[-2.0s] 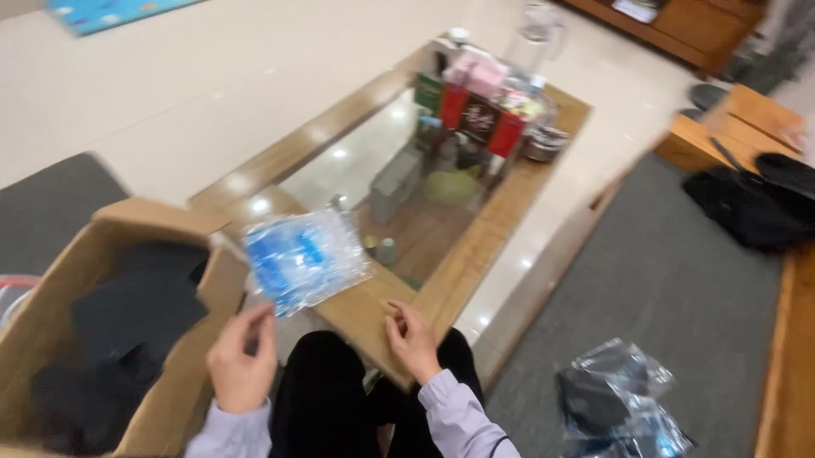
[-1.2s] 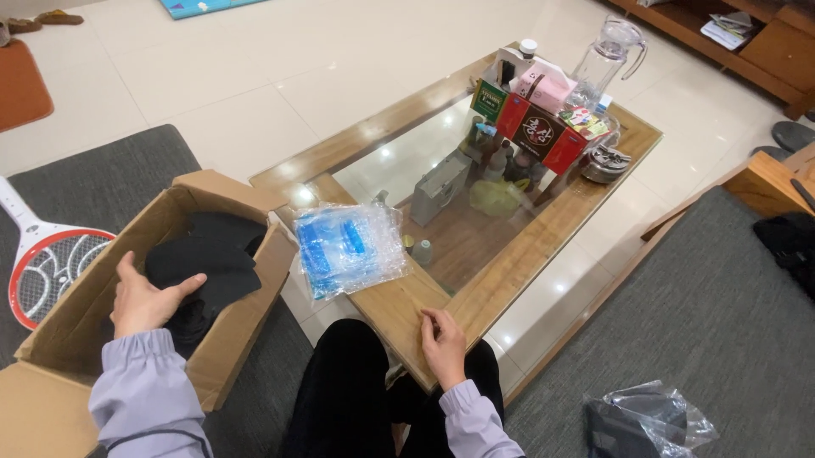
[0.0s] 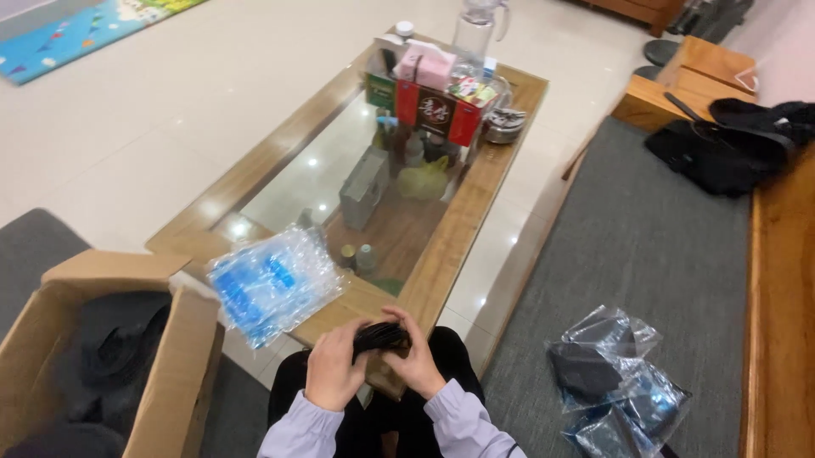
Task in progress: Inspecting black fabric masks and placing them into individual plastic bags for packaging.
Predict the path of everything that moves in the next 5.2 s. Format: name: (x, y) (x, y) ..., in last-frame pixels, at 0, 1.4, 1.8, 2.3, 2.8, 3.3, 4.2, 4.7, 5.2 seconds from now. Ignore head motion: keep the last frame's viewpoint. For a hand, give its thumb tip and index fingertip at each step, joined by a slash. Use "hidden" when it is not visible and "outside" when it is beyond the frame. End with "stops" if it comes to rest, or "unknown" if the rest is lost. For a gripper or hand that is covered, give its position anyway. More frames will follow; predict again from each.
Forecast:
stack of black fabric masks: (378, 337) (380, 345) (377, 347) (373, 329) (363, 341) (352, 345) (342, 358) (336, 354) (349, 347)
black fabric mask: hidden hidden hidden hidden hidden hidden (369, 332) (407, 305) (414, 301)
left hand: (367, 351)/(368, 322) (364, 370)/(370, 327) (352, 375)/(367, 330) (362, 366)/(322, 341) (379, 382)/(377, 357) (361, 361)/(351, 343) (365, 373)/(354, 351) (350, 372)/(331, 353) (361, 367)/(346, 348)
right hand: (382, 352)/(383, 311) (382, 359)/(382, 334) (384, 360)/(382, 338) (386, 346)/(398, 328) (377, 350)/(381, 321) (378, 353)/(391, 317) (378, 354)/(380, 347) (424, 315)/(428, 312) (425, 314)/(424, 305)

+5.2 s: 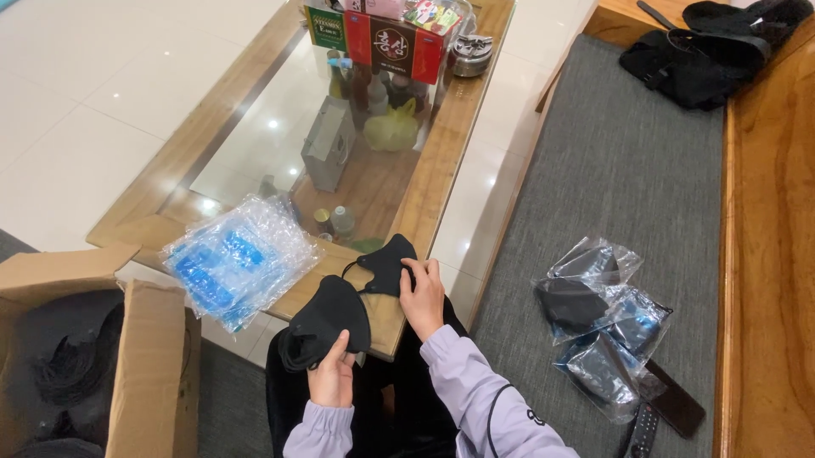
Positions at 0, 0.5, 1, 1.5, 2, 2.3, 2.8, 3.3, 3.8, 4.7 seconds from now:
stack of black fabric masks: (325, 324) (325, 322) (324, 325) (318, 333) (320, 329) (320, 329) (328, 325) (328, 324) (323, 324) (308, 337)
black fabric mask: hidden hidden hidden (329, 314) (368, 275) (385, 271) (390, 262) stops
left hand: (345, 335)/(327, 317) (347, 334)/(327, 317) (351, 332)/(336, 317) (349, 334)/(336, 319) (342, 339)/(326, 322) (343, 340)/(325, 322) (350, 334)/(330, 314) (350, 334)/(330, 317) (350, 333)/(338, 317) (332, 341)/(311, 324)
right hand: (405, 270)/(402, 260) (403, 271)/(400, 258) (365, 313)/(357, 293) (355, 327)/(358, 319) (395, 280)/(397, 282) (408, 275)/(414, 264) (406, 274)/(410, 259) (375, 301)/(371, 283) (355, 326)/(357, 294) (388, 292)/(391, 286)

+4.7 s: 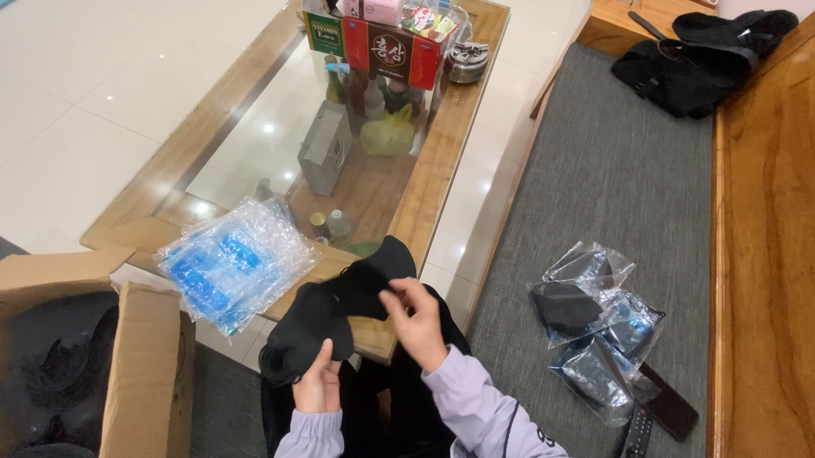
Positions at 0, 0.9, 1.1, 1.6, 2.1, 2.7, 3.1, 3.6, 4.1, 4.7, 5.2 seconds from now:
stack of black fabric masks: (304, 340) (317, 327) (317, 327) (318, 325) (317, 326) (315, 328) stops
black fabric mask: (359, 289) (385, 268) stops
left hand: (328, 344)/(307, 327) (340, 337)/(319, 320) stops
right hand: (385, 294)/(388, 289) (403, 275)/(405, 260) (403, 275)/(405, 260) (363, 310)/(360, 291) (353, 328)/(352, 298) (351, 325)/(348, 301) (349, 326)/(349, 308) (344, 318)/(344, 293) (344, 314)/(342, 287) (347, 322)/(354, 310) (358, 316)/(358, 309)

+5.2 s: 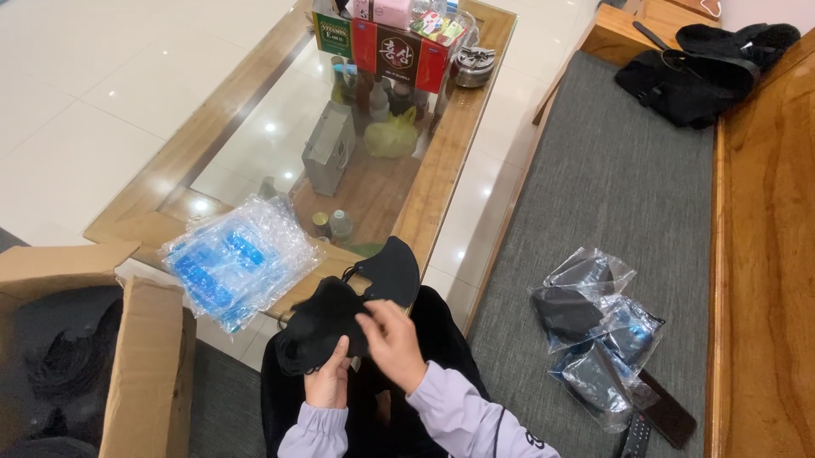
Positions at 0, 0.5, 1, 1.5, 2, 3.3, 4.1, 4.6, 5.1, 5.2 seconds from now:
black fabric mask: (335, 312) (388, 269) (390, 270) (390, 270) (390, 270) (390, 270) (390, 270) (390, 270) hidden hidden
black fabric mask: hidden hidden hidden hidden hidden hidden hidden (336, 309) (386, 272) (387, 271)
left hand: (344, 339)/(324, 319) (343, 340)/(320, 321) (343, 339)/(322, 321) (346, 337)/(326, 320) (346, 338)/(331, 321) (345, 339)/(332, 323) (346, 339)/(335, 326) (345, 340)/(329, 321) (326, 344)/(303, 328) (334, 342)/(311, 324)
right hand: (361, 316)/(361, 309) (406, 279)/(414, 262) (404, 280)/(407, 264) (356, 315)/(356, 290) (350, 326)/(355, 294) (351, 325)/(346, 325) (352, 327)/(348, 320) (352, 328)/(353, 322) (404, 280)/(408, 276) (405, 280)/(409, 274)

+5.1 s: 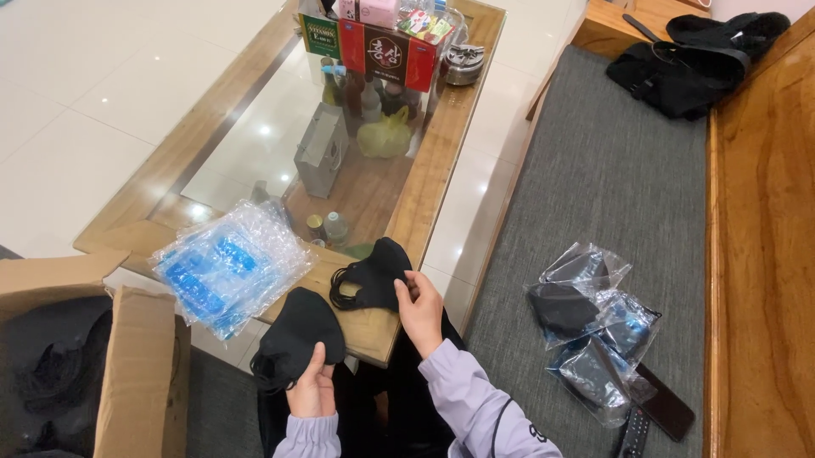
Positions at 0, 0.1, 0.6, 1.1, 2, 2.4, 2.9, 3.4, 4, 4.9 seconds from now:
stack of black fabric masks: (299, 338) (305, 335) (311, 333) (311, 333) (308, 333) (302, 340) (316, 335) stops
black fabric mask: hidden hidden hidden hidden hidden (344, 320) (385, 275) (376, 269) stops
left hand: (321, 348)/(298, 333) (329, 346)/(306, 329) (335, 342)/(314, 325) (338, 342)/(315, 324) (337, 343)/(317, 325) (327, 346)/(307, 329) (339, 343)/(318, 327) (336, 344)/(317, 328) (338, 343)/(322, 326) (342, 344)/(327, 328)
right hand: (398, 282)/(402, 277) (399, 281)/(403, 275) (398, 281)/(399, 271) (348, 321)/(347, 298) (348, 325)/(348, 319) (362, 311)/(362, 306) (399, 280)/(405, 266) (397, 281)/(400, 266) (397, 282)/(402, 263) (347, 328)/(351, 319)

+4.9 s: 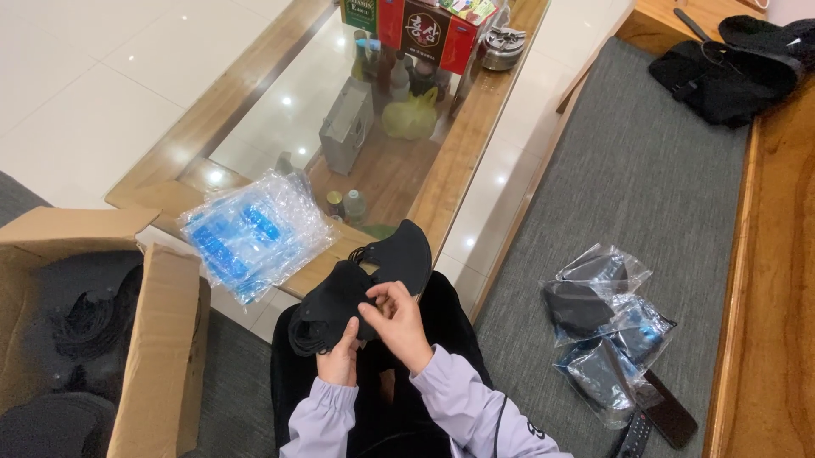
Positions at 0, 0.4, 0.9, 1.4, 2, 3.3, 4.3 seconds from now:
black fabric mask: hidden (346, 295) (389, 264) (406, 252) (415, 246) stops
left hand: (355, 320)/(342, 303) (356, 321)/(341, 304) (337, 325)/(316, 310) (352, 323)/(332, 304) (352, 322)/(331, 303) (356, 319)/(339, 305) (334, 325)/(309, 309)
right hand: (363, 306)/(367, 298) (367, 308)/(366, 301) (406, 270)/(410, 271) (417, 266)/(422, 247) (416, 266)/(417, 249) (372, 296)/(364, 275) (404, 271)/(410, 272)

